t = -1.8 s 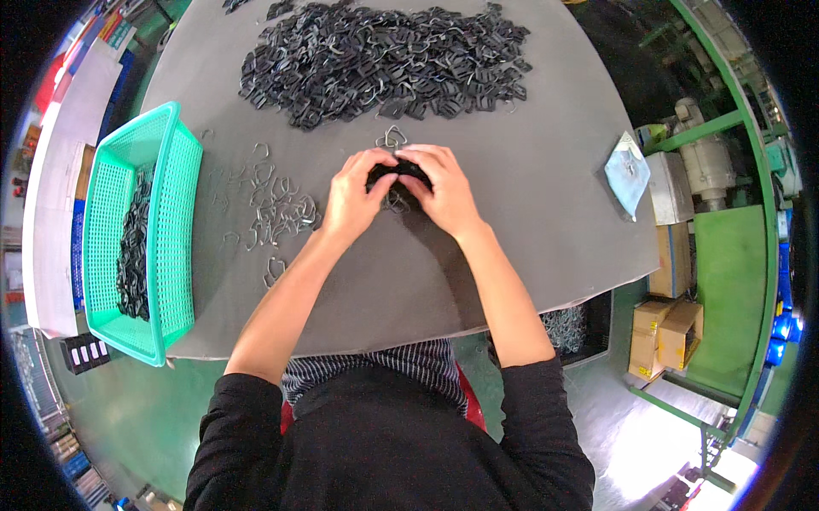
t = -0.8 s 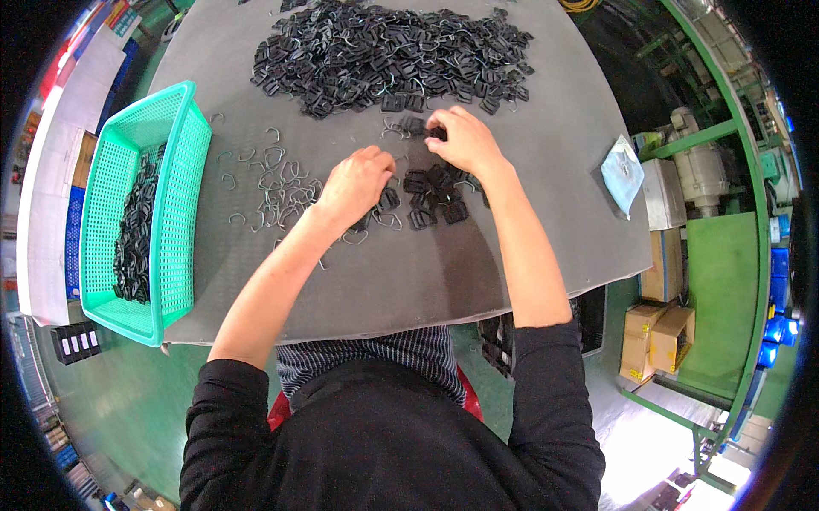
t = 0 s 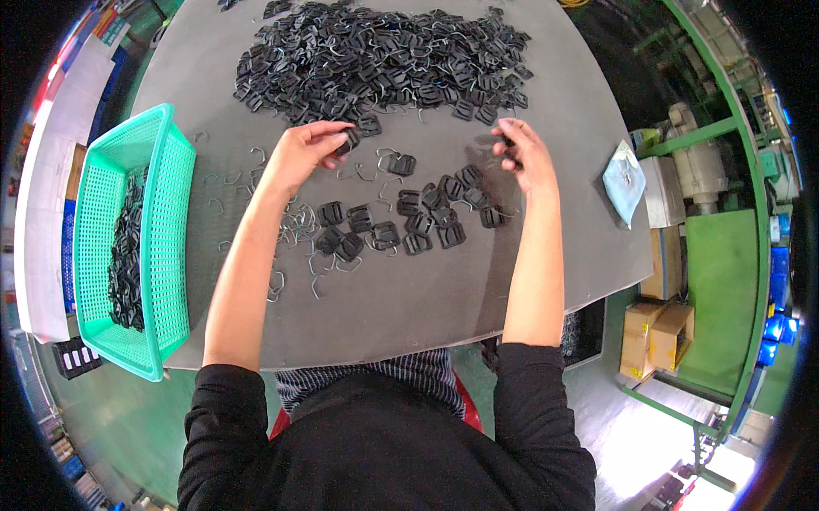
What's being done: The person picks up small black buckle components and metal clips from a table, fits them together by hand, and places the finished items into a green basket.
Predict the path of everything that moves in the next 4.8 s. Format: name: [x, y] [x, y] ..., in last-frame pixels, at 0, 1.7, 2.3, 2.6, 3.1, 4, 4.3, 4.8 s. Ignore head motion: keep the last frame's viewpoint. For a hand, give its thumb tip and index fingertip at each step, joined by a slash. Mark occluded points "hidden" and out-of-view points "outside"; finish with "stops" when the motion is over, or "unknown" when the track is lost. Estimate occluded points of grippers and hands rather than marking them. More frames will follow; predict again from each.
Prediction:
left hand: [348, 133]/[356, 126] [338, 208]/[321, 196] [105, 251]/[100, 259] [85, 302]/[78, 296] [332, 207]/[320, 195] [315, 241]/[313, 233] [397, 192]/[385, 175] [410, 165]/[406, 162]
right hand: [497, 124]/[496, 129] [384, 185]/[389, 182] [316, 204]/[329, 188] [105, 218]/[121, 172] [375, 196]/[380, 184] [422, 215]/[427, 215] [469, 169]/[488, 167] [448, 180]/[461, 174]

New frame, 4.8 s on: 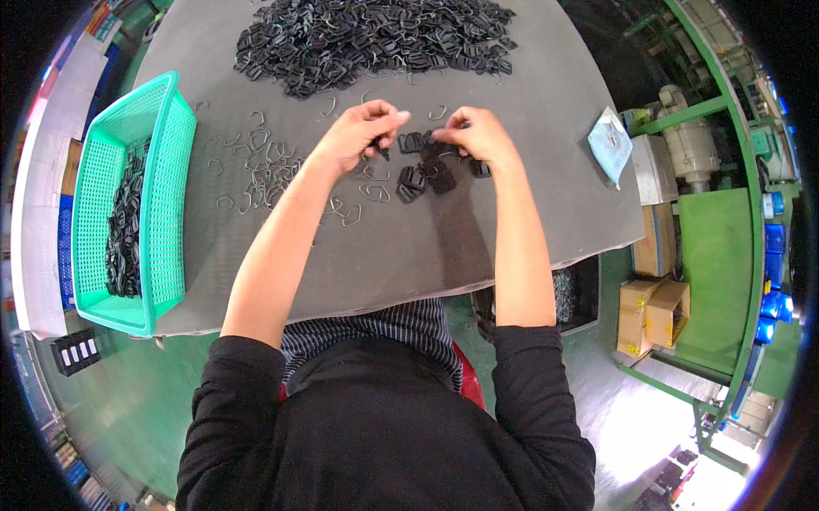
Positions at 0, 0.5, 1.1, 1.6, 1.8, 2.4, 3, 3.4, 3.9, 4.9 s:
handful of black buckles: hidden hidden hidden [364, 152] [354, 157] [397, 129] [396, 164] [395, 193] hidden hidden
handful of black buckles: hidden hidden hidden [436, 162] [421, 147] [461, 128] [464, 142] [519, 164] [410, 180] hidden
left hand: [401, 119]/[397, 119] [316, 148]/[304, 145] [288, 148]/[275, 138] [372, 145]/[372, 146] [382, 156]/[374, 157] [399, 142]/[383, 148] [411, 181]/[391, 168] [417, 196]/[412, 193] [382, 248]/[367, 234] [281, 124]/[274, 113]
right hand: [438, 137]/[449, 133] [334, 133]/[355, 127] [392, 123]/[407, 105] [442, 163]/[455, 160] [430, 154]/[438, 149] [458, 122]/[458, 126] [466, 146]/[473, 147] [518, 154]/[515, 157] [396, 187]/[416, 186] [460, 130]/[482, 106]

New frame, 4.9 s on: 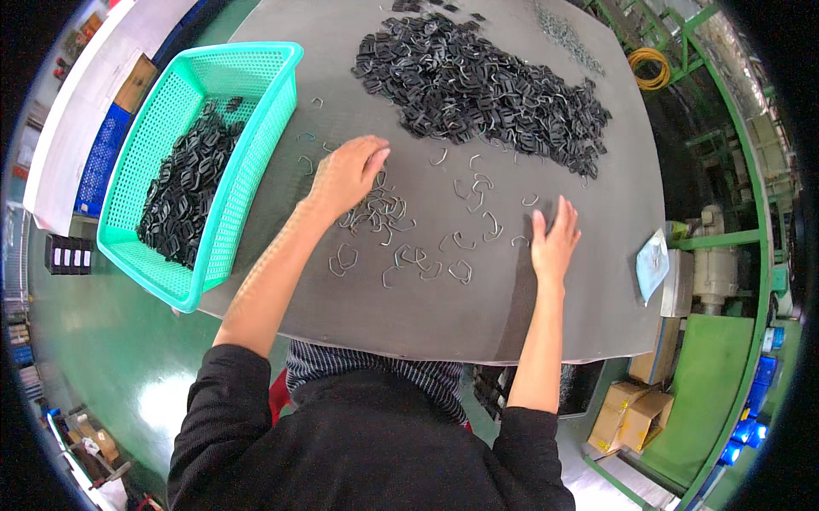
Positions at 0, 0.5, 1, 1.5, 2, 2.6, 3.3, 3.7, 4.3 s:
pile of metal clips: [377, 212] [389, 224] [387, 255] [391, 282] hidden hidden hidden hidden hidden
bunch of black buckles: hidden hidden hidden hidden hidden hidden [584, 120] [551, 174] [414, 226]
left hand: [381, 150]/[374, 134] [387, 166]/[388, 141] [405, 187]/[411, 162] [221, 237]/[249, 197] [291, 277]/[316, 246] [473, 234]/[479, 227] [587, 193]/[593, 173] [532, 215]/[544, 206] [373, 209]/[382, 191]
right hand: [537, 217]/[561, 200] [407, 184]/[417, 155] [422, 204]/[445, 176] [327, 237]/[332, 205] [562, 278]/[573, 263] [623, 309]/[623, 304] [586, 86]/[576, 84] [567, 163]/[558, 161] [447, 234]/[454, 211]

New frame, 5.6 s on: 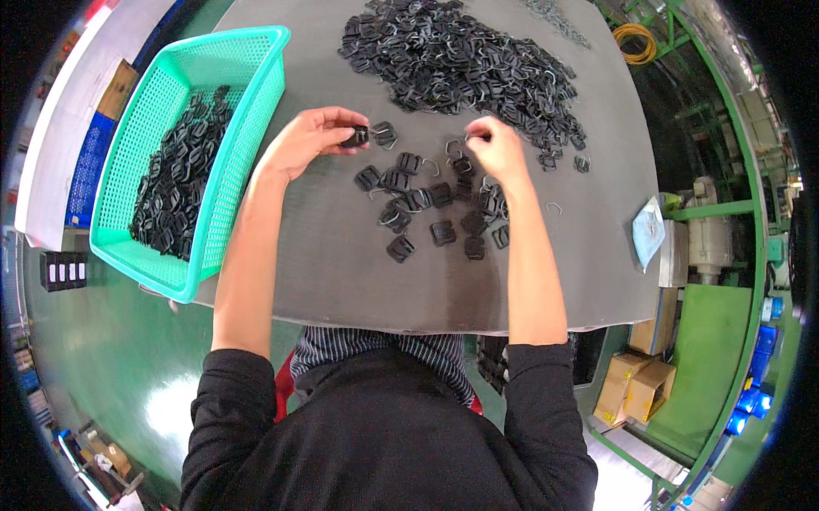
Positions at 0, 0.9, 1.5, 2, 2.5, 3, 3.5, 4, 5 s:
handful of black buckles: [354, 135] [326, 151] [316, 181] hidden hidden hidden hidden hidden hidden
handful of black buckles: hidden hidden hidden hidden hidden [447, 191] [473, 196] [384, 142] [401, 172]
left hand: [355, 129]/[368, 118] [341, 135]/[348, 137] [327, 158]/[338, 164] [400, 207]/[388, 195] [255, 143]/[238, 109] [443, 199]/[436, 178] [485, 200]/[469, 182] [393, 121]/[392, 141] [437, 156]/[435, 162]
right hand: [467, 140]/[471, 130] [395, 200]/[408, 181] [382, 131]/[395, 126] [412, 116]/[426, 115] [288, 106]/[305, 71] [503, 155]/[503, 148] [556, 182]/[557, 180] [502, 183]/[514, 182] [488, 206]/[497, 198]

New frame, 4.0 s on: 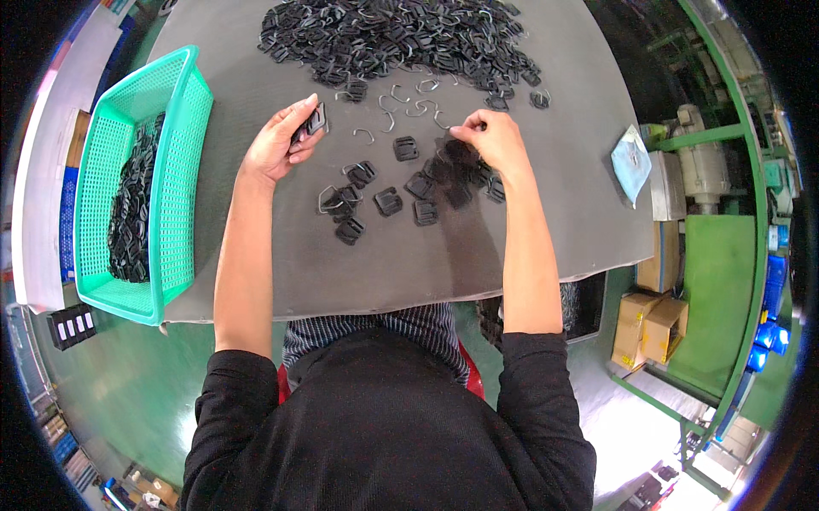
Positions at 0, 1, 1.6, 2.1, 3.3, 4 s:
handful of black buckles: [310, 124] [326, 150] [346, 169] [283, 154] hidden hidden
handful of black buckles: hidden hidden hidden hidden [299, 156] [330, 224]
handful of black buckles: hidden hidden hidden hidden [378, 166] [428, 162]
left hand: [314, 100]/[318, 121] [357, 125]/[361, 131] [379, 154]/[384, 147] [291, 160]/[273, 153] [296, 157]/[302, 146] [335, 231]/[324, 213]
right hand: [452, 137]/[467, 134] [439, 164]/[449, 153] [459, 193]/[479, 189] [396, 214]/[414, 200] [379, 176]/[388, 151] [436, 165]/[441, 147]

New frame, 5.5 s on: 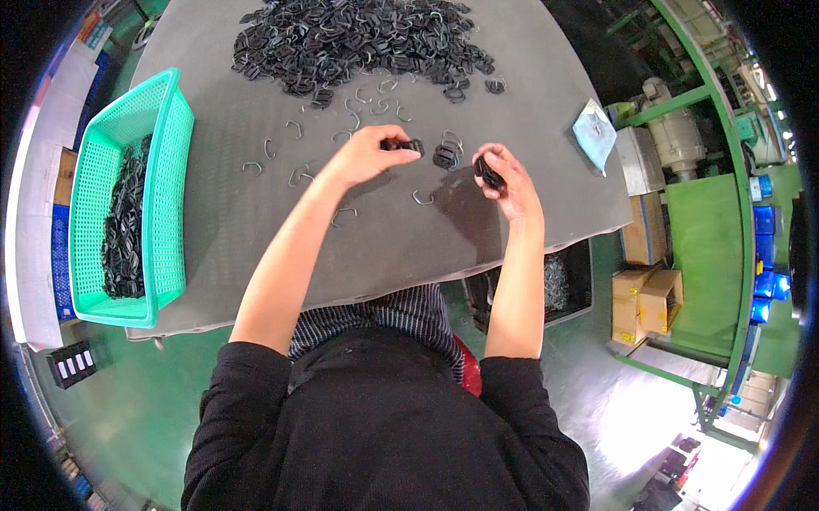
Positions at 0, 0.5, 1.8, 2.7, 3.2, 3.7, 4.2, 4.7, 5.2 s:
handful of black buckles: [402, 146] [364, 171] hidden hidden hidden hidden hidden hidden hidden
handful of black buckles: [488, 172] [420, 153] hidden hidden hidden hidden hidden hidden hidden
small pile of metal clips: [365, 109] [365, 109] [347, 143] [341, 156] [325, 164] [318, 172] hidden hidden hidden
black buckle: [321, 97] [321, 97] [321, 97] [325, 135] [292, 148] [80, 234] hidden hidden hidden
bunch of black buckles: hidden hidden hidden hidden hidden hidden [459, 77] [459, 77] [412, 68]
left hand: [414, 156]/[405, 147] [349, 132]/[385, 142] [289, 132]/[281, 123] [330, 149]/[314, 143] [294, 155]/[283, 152] [85, 236]/[81, 233] [153, 197]/[150, 184] [355, 147]/[349, 122] [387, 80]/[364, 57]
right hand: [482, 156]/[480, 154] [395, 161]/[411, 143] [363, 108]/[366, 98] [324, 119]/[314, 102] [296, 134]/[288, 115] [244, 188]/[240, 160] [505, 187]/[510, 163] [543, 192]/[549, 174] [422, 46]/[418, 37]

